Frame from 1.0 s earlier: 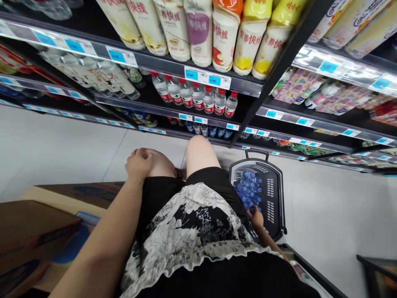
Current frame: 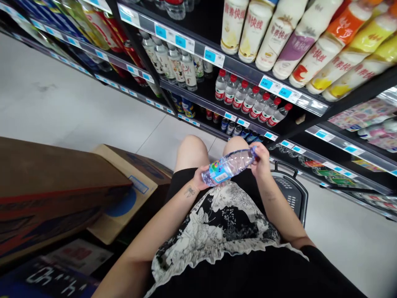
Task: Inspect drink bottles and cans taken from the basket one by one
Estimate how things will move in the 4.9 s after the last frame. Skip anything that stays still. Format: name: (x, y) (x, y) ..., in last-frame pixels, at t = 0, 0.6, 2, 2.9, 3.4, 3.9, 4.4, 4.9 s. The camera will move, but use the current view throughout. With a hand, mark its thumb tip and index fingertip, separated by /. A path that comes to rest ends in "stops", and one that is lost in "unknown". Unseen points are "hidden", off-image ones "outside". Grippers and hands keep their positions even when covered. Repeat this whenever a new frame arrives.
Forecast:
clear Ganten water bottle with blue cap and label: (228, 166) (230, 156) (236, 155) (247, 167) (245, 170) (233, 165) stops
left hand: (210, 165)/(228, 169) (212, 158)/(229, 166) (234, 173)/(230, 159) (239, 188)/(237, 186) (239, 192)/(228, 183) (238, 187)/(226, 184) stops
right hand: (255, 150)/(250, 149) (244, 150)/(228, 148) (247, 143)/(231, 144) (253, 151)/(243, 157) (245, 148)/(240, 162) (238, 149)/(235, 152) (240, 152)/(235, 152) (241, 153)/(236, 153)

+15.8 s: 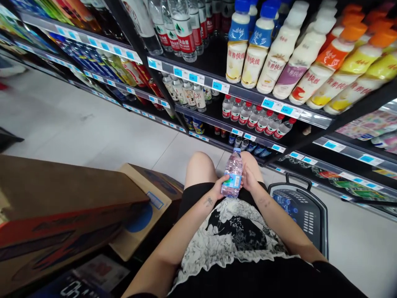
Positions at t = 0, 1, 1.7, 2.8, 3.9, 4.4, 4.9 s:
clear Ganten water bottle with blue cap and label: (233, 175) (235, 173) (217, 186) (250, 175) (251, 177) (234, 170) (229, 170)
left hand: (230, 176)/(239, 179) (237, 180)/(239, 173) (206, 179)/(230, 191) (249, 202)/(250, 183) (247, 195)/(248, 180) (225, 174)/(224, 164) (219, 170)/(223, 165)

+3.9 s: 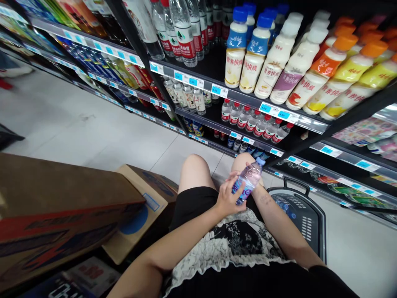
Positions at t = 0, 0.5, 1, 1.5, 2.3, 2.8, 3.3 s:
clear Ganten water bottle with blue cap and label: (247, 180) (231, 173) (226, 173) (221, 173) (225, 179) (226, 175) (261, 181)
left hand: (243, 199)/(244, 183) (222, 177)/(221, 167) (215, 173)/(220, 168) (220, 177)/(219, 170) (219, 175)/(232, 184) (216, 166)/(220, 168) (192, 159)/(187, 155)
right hand: (246, 163)/(236, 176) (240, 164)/(230, 169) (234, 173)/(228, 170) (224, 173)/(224, 165) (233, 188)/(223, 177) (227, 169)/(225, 166) (276, 176)/(256, 168)

